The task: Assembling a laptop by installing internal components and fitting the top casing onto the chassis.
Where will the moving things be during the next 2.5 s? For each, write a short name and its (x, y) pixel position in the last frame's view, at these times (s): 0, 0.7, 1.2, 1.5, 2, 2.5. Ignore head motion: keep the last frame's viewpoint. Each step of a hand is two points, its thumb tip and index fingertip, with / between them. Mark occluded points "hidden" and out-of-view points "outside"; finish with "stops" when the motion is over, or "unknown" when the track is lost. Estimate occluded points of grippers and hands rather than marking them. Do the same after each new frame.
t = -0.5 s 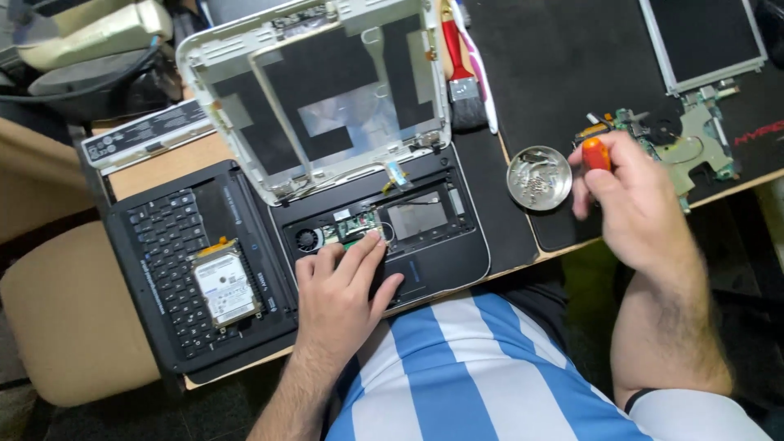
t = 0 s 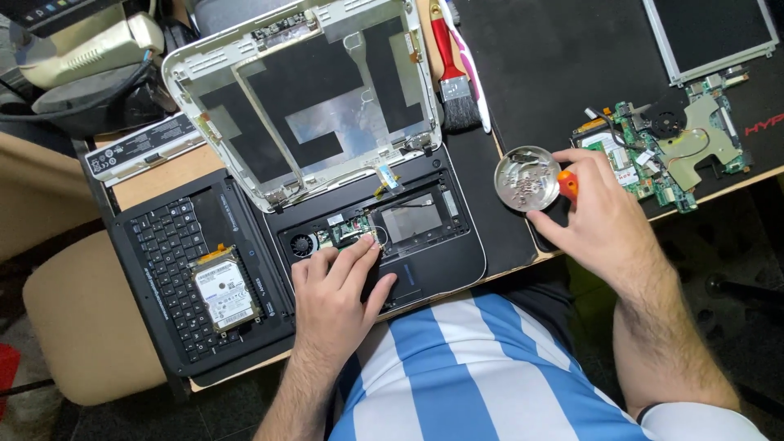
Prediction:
orange-handled screwdriver: (568, 185) (567, 187) (539, 188) (533, 194) stops
round metal tin of screws: (528, 179) (510, 183) stops
right hand: (530, 215)/(558, 172) (553, 195)/(553, 182) (538, 198)/(527, 179) (534, 203)/(518, 182) (533, 204)/(513, 182) (538, 202)/(521, 183)

